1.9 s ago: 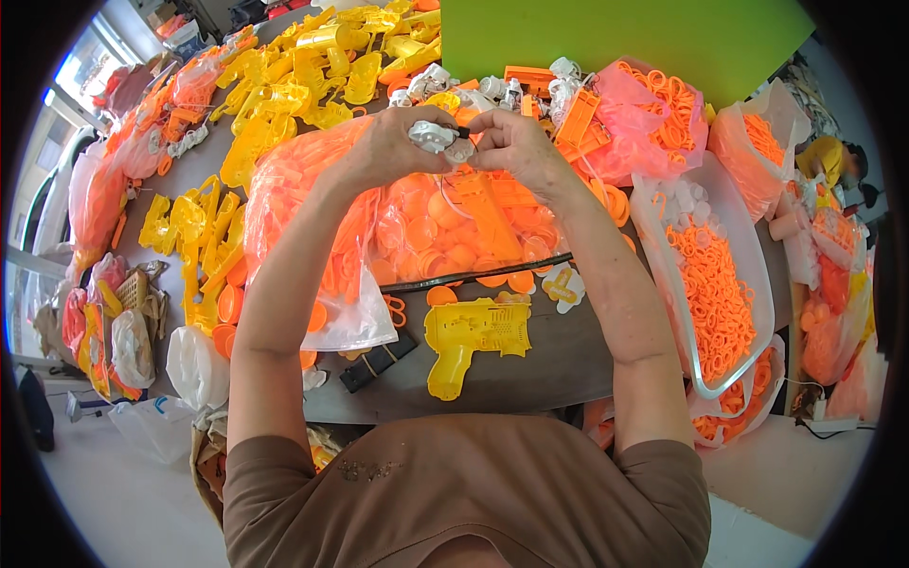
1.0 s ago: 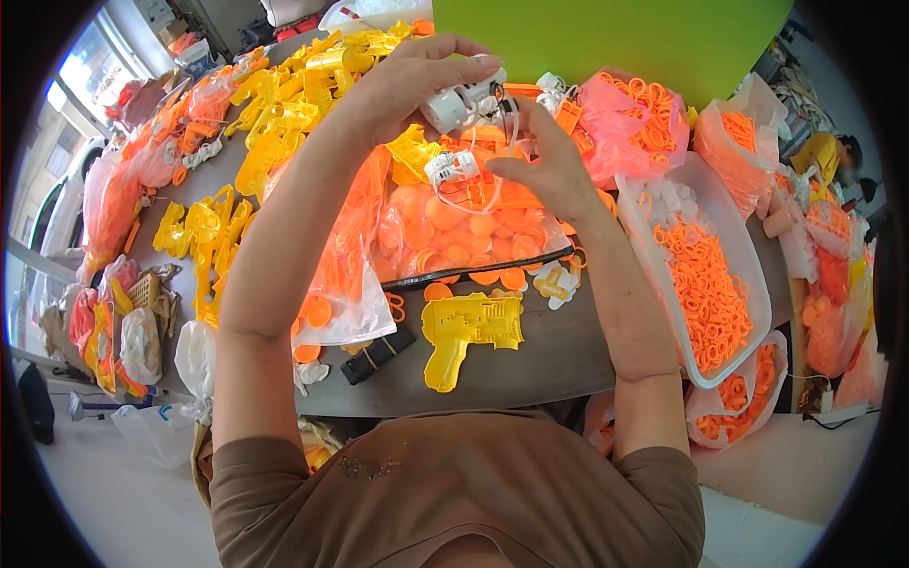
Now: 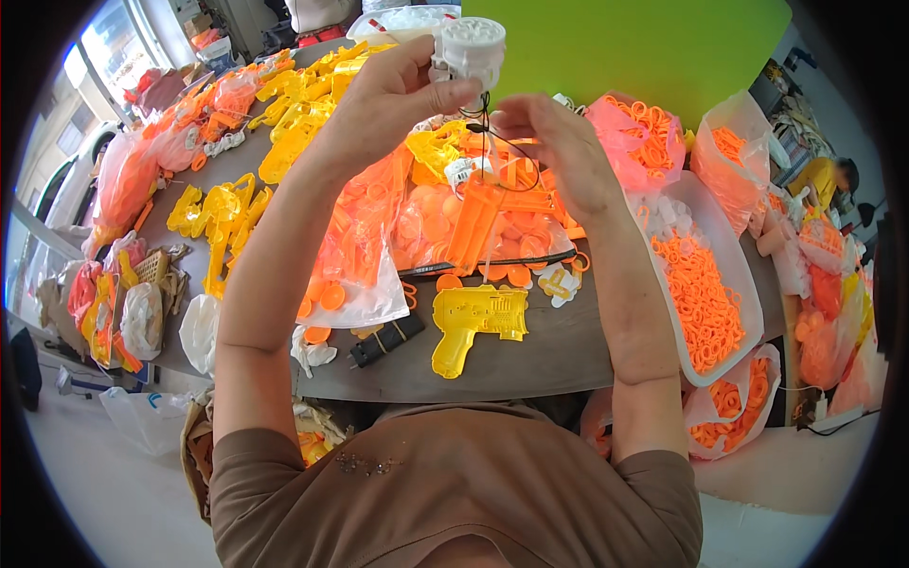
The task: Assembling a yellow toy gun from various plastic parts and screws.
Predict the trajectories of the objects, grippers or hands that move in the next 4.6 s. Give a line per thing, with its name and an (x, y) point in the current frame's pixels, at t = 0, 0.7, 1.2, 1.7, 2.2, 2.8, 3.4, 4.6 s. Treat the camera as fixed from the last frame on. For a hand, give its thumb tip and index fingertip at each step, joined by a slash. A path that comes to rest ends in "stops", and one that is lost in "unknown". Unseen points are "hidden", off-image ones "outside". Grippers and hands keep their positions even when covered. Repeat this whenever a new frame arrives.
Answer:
white motor mechanism with tube: (470, 51) (485, 69) (493, 76) (461, 73) (462, 75) (465, 79) (461, 61) (467, 44)
orange battery compartment: (473, 227) hidden hidden (499, 185) (508, 178) (466, 184) (459, 168) (474, 151)
left hand: (478, 89)/(479, 63) (494, 99)/(483, 77) (501, 105)/(482, 101) (471, 93)/(466, 88) (468, 93)/(468, 90) (463, 99)/(466, 95) (463, 76)/(465, 80) (474, 50)/(480, 52)
right hand: (532, 98)/(494, 108) (484, 169)/(462, 165) (483, 135)/(473, 155) (516, 129)/(515, 145) (531, 121)/(529, 138) (520, 102)/(516, 112) (514, 58)/(500, 60) (518, 41)/(508, 45)

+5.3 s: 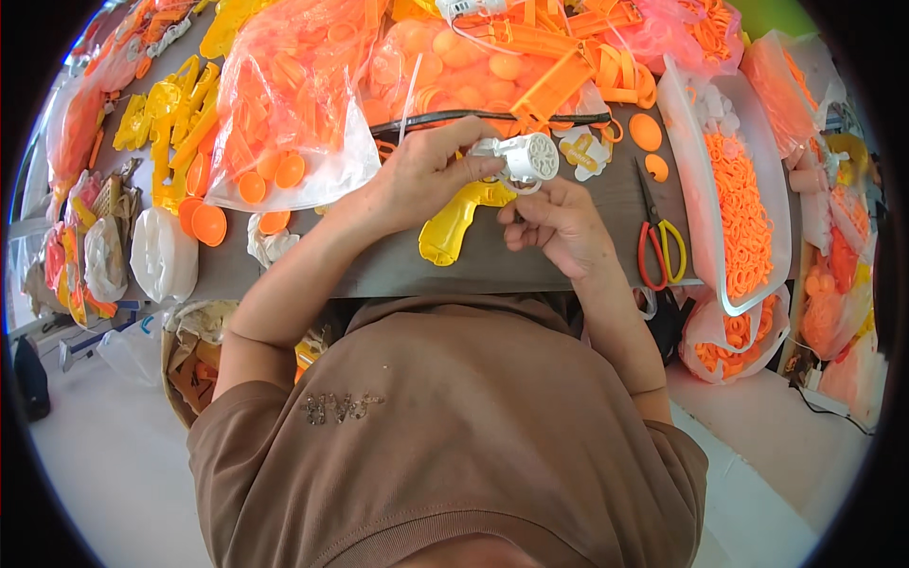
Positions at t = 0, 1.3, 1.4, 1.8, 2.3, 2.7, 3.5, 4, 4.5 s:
white motor mechanism with tube: (521, 159) (521, 130) (522, 132) (525, 139) (542, 150) (539, 152) (545, 178) (553, 173) (548, 167)
orange battery compartment: (551, 88) (566, 99) (566, 99) (566, 99) (566, 99) (566, 99) (573, 104) (450, 75) (427, 104)
yellow toy gun shell half: (473, 202) (484, 197) (484, 195) (483, 198) (484, 216) (489, 202) (489, 186) stops
left hand: (496, 162)/(495, 146) (503, 148)/(498, 140) (502, 148)/(498, 141) (502, 151)/(499, 141) (518, 163)/(513, 144) (516, 169)/(509, 148) (517, 190)/(518, 163) (526, 191)/(527, 162) (523, 184)/(520, 152)
right hand: (524, 191)/(510, 182) (511, 180)/(524, 186) (511, 182)/(522, 184) (507, 187)/(517, 179) (508, 185)/(514, 171) (520, 218)/(523, 186) (601, 132)/(589, 93) (499, 45)/(473, 17) (550, 183)/(549, 133)

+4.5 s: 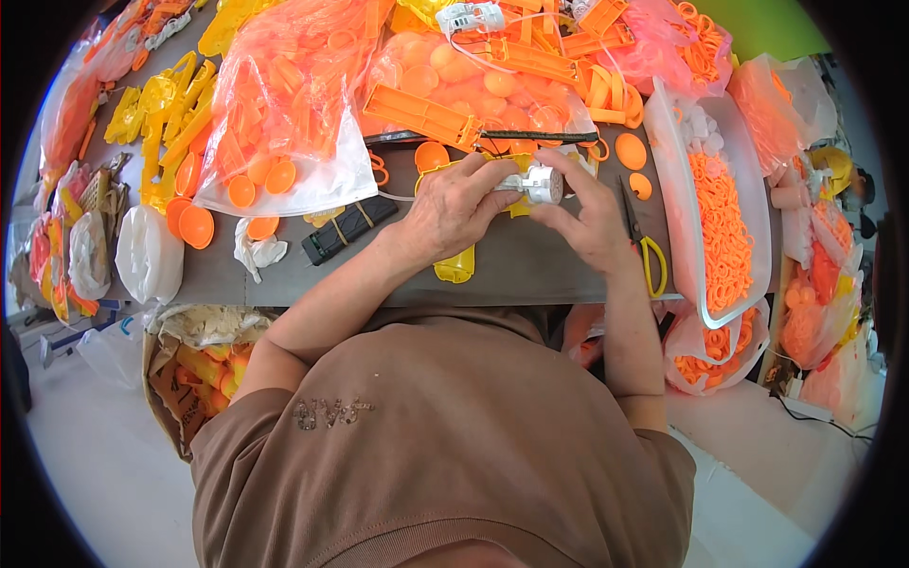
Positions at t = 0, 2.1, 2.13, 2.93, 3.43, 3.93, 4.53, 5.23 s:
white motor mechanism with tube: (537, 185) (522, 172) (522, 172) (517, 174) (515, 175) (513, 177) (520, 181) (505, 194)
orange battery compartment: (422, 118) (456, 184) (456, 184) (454, 182) (461, 180) (458, 223) (456, 220) (438, 273)
left hand: (511, 201)/(509, 170) (470, 193)/(476, 167) (469, 192)/(474, 167) (463, 196)/(457, 170) (470, 179)/(461, 152) (465, 189)/(464, 165) (453, 191)/(461, 164) (482, 203)/(471, 195)
right hand: (538, 201)/(539, 152) (544, 180)/(538, 163) (544, 179)/(538, 163) (539, 182)/(534, 163) (537, 182)/(532, 163) (538, 183)/(532, 165) (548, 182)/(536, 171) (508, 196)/(514, 176)

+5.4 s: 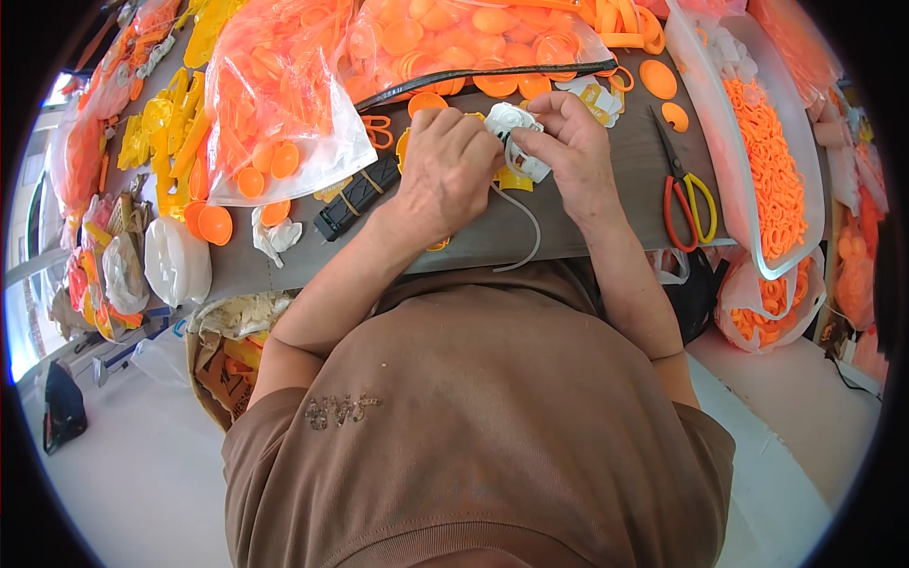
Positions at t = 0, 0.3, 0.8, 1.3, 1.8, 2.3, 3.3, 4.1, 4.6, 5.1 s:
white motor mechanism with tube: (516, 136) (514, 136) (526, 170) (504, 157) (444, 112) (443, 91) (459, 86) (526, 107) stops
orange battery compartment: (442, 233) (442, 233) (442, 233) (442, 233) (425, 215) (446, 179) (443, 186) (459, 191) (461, 155) (461, 155)
yellow toy gun shell half: (504, 175) (504, 175) (504, 175) (491, 186) (475, 154) (473, 121) (471, 125) (504, 131) (476, 125) (476, 125)
left hand: (494, 157)/(491, 154) (494, 171)/(497, 159) (492, 169)/(525, 140) (467, 161)/(486, 119) (451, 137)/(431, 90) (451, 123)/(435, 71) (454, 126)/(440, 72) (505, 125)/(512, 91) (483, 192)/(488, 150) (508, 250)/(517, 258)
right hand: (517, 135)/(524, 110) (519, 134)/(527, 109) (507, 158)/(512, 117) (532, 204)/(515, 135) (493, 179)/(471, 90) (478, 127)/(464, 49) (467, 149)/(490, 53) (536, 154)/(562, 98) (523, 287)/(521, 279) (532, 289)/(525, 278)

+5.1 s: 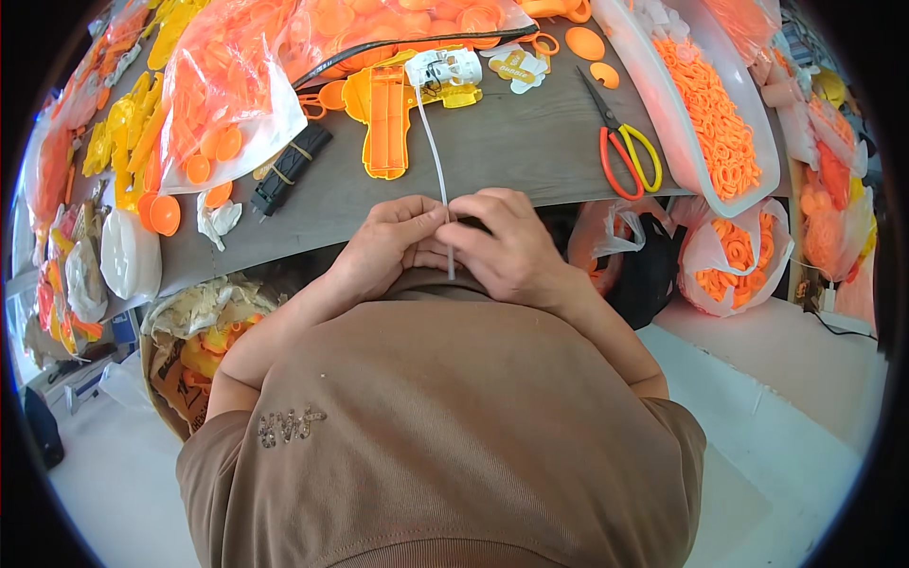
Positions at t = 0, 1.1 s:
scissors with red and yellow handles: (615, 131) (518, 256)
left hand: (441, 207)/(453, 219) (469, 244)/(481, 235)
right hand: (471, 248)/(459, 232) (518, 304)/(518, 248)

